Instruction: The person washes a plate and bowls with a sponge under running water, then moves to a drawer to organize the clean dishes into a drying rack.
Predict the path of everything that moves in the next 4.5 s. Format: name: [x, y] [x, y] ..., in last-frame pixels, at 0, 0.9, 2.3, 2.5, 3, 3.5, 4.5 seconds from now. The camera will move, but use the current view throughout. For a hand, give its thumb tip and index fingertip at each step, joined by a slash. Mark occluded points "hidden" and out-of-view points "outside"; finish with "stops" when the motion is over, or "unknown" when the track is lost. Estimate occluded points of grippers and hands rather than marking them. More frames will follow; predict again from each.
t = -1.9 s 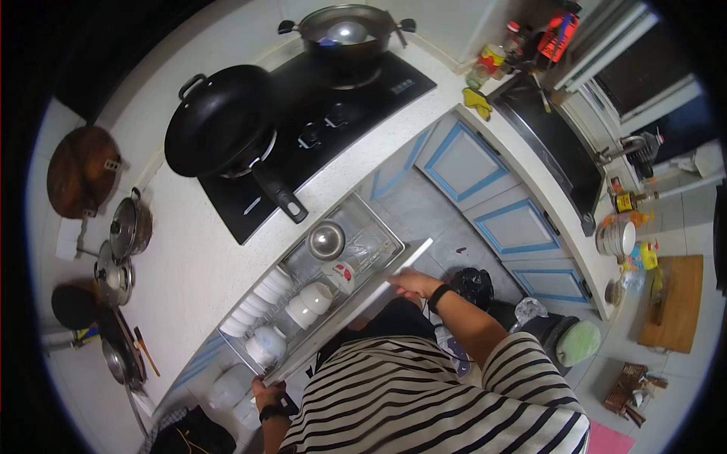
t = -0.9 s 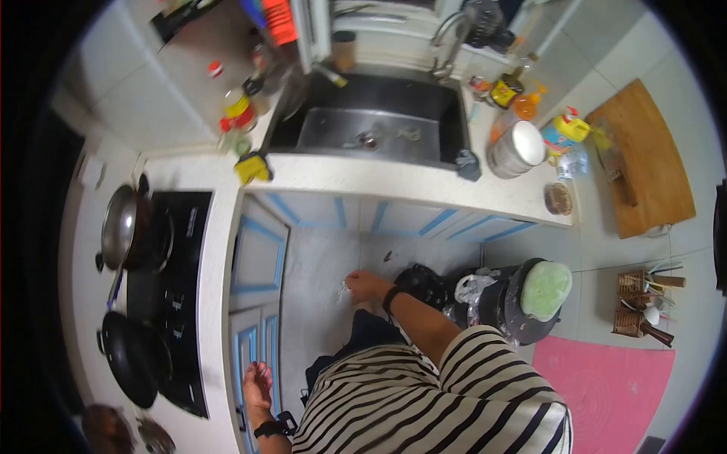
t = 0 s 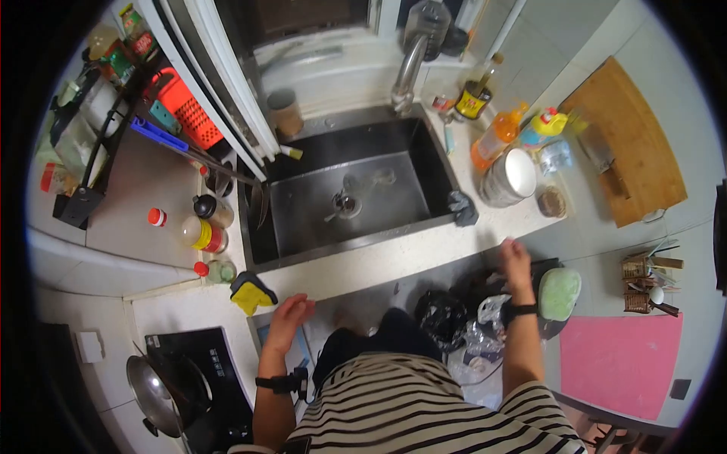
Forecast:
large white bowl: [517, 175] [515, 173] [338, 361] [319, 414] [321, 452] outside [358, 439]
left hand: [302, 304]/[306, 297] [289, 307]/[290, 305] outside outside outside outside outside
right hand: [504, 244]/[503, 243] [532, 172]/[531, 168] [351, 364]/[347, 354] [327, 417]/[322, 407] [321, 453]/[319, 447] outside/[325, 453] [360, 445]/[343, 423]

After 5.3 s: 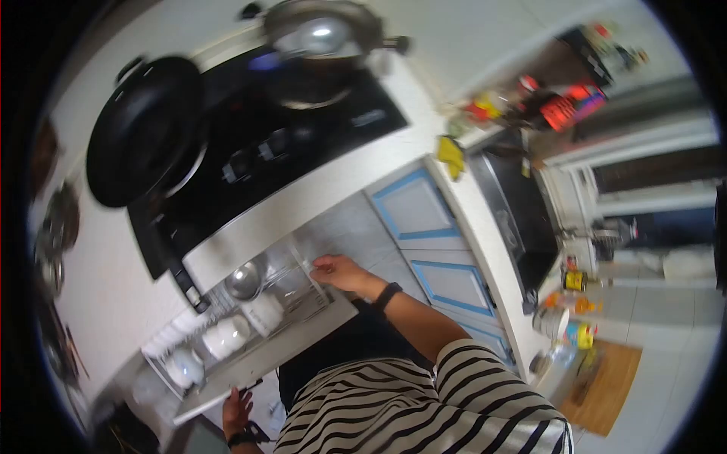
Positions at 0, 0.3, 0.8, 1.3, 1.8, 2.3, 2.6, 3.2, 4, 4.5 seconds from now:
large white bowl: [556, 323] [556, 323] [554, 324] [557, 322] [574, 315] [442, 275] [309, 298] [285, 297] stops
left hand: [233, 388]/[240, 385] [241, 380]/[247, 387] [272, 357]/[276, 362] [278, 359]/[277, 360] [259, 373]/[257, 367] [241, 392]/[241, 390] [234, 421]/[236, 418] [239, 436]/[241, 433] [209, 408]/[207, 405] [224, 343]/[219, 337]
right hand: [313, 274]/[314, 265] [515, 261]/[510, 260] [552, 330]/[548, 338] [563, 334]/[562, 329] [578, 326]/[580, 319] [465, 291]/[454, 271] [331, 307]/[322, 285] [283, 311]/[293, 284] [281, 308]/[286, 288] [554, 307]/[551, 310]

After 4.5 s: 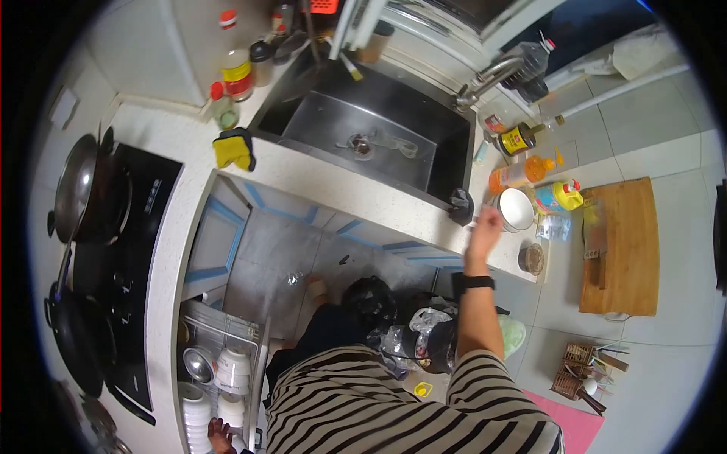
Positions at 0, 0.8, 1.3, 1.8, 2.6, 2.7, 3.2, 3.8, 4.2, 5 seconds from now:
white ceramic bowl: [513, 210] [531, 210] [306, 252] [209, 417] [227, 432] [230, 426] [228, 426] [230, 417] stops
small white patterned bowl: hidden hidden [481, 246] hidden hidden hidden hidden hidden [519, 226] [532, 188]
left hand: [213, 421]/[213, 417] [215, 414]/[211, 407] [233, 397]/[224, 391] [233, 438]/[219, 434] [226, 438]/[234, 435] [229, 432]/[236, 430] [225, 429]/[231, 429] [225, 443]/[223, 440] [207, 417]/[209, 415] [206, 396]/[202, 392]
right hand: [483, 207]/[485, 209] [532, 227]/[531, 225] [319, 251]/[313, 240] [211, 413]/[206, 399] [204, 392]/[218, 387] [203, 391]/[217, 388] [211, 387]/[224, 387] [259, 312]/[262, 309] [498, 221]/[503, 219] [515, 199]/[515, 201]

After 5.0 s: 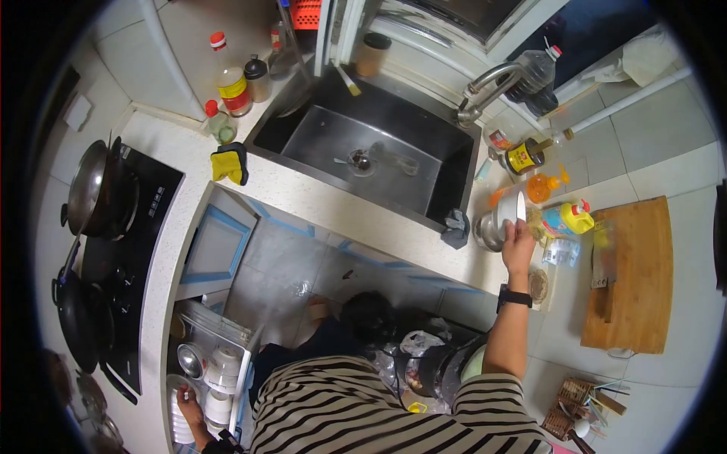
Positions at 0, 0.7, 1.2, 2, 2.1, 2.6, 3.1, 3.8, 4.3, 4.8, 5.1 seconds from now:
small white patterned bowl: [510, 212] [367, 173] [178, 431] [205, 435] [204, 433] [205, 428] [211, 423] stops
left hand: [190, 389]/[187, 385] [212, 414]/[207, 409] [201, 437]/[189, 430] [205, 440]/[214, 438] [204, 438]/[214, 437] [202, 433]/[211, 432] [212, 431]/[218, 426] [216, 428]/[216, 434] [213, 428]/[214, 432] [203, 422]/[201, 421] [205, 420]/[204, 419]
right hand: [509, 222]/[510, 224] [417, 169]/[408, 164] [207, 423]/[205, 421] [213, 393]/[213, 388] [220, 390]/[220, 385] [236, 390]/[237, 384] [237, 393]/[238, 387] [241, 397]/[241, 390] [284, 335]/[288, 325] [449, 247]/[459, 243] [480, 242]/[488, 237]

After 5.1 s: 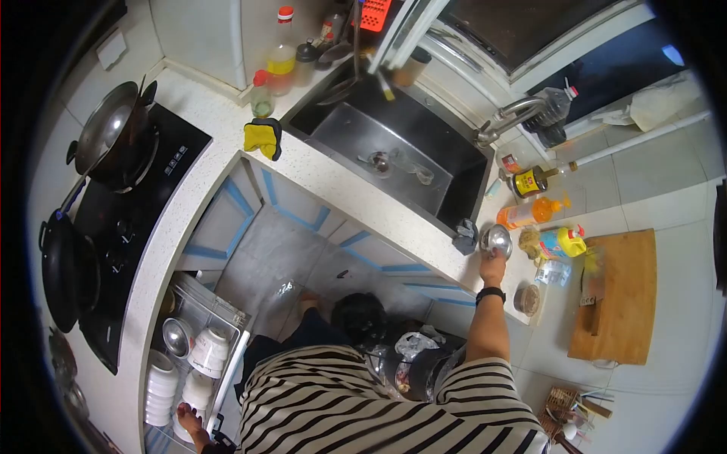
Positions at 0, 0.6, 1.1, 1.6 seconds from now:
small stainless steel bowl: [495, 241] [471, 164] [356, 153] [187, 379]
left hand: [184, 403]/[183, 402] [203, 414]/[203, 414] [215, 429]/[215, 429] [206, 405]/[203, 400]
right hand: [486, 252]/[493, 248] [481, 184]/[475, 183] [384, 168]/[374, 168] [198, 382]/[198, 377]

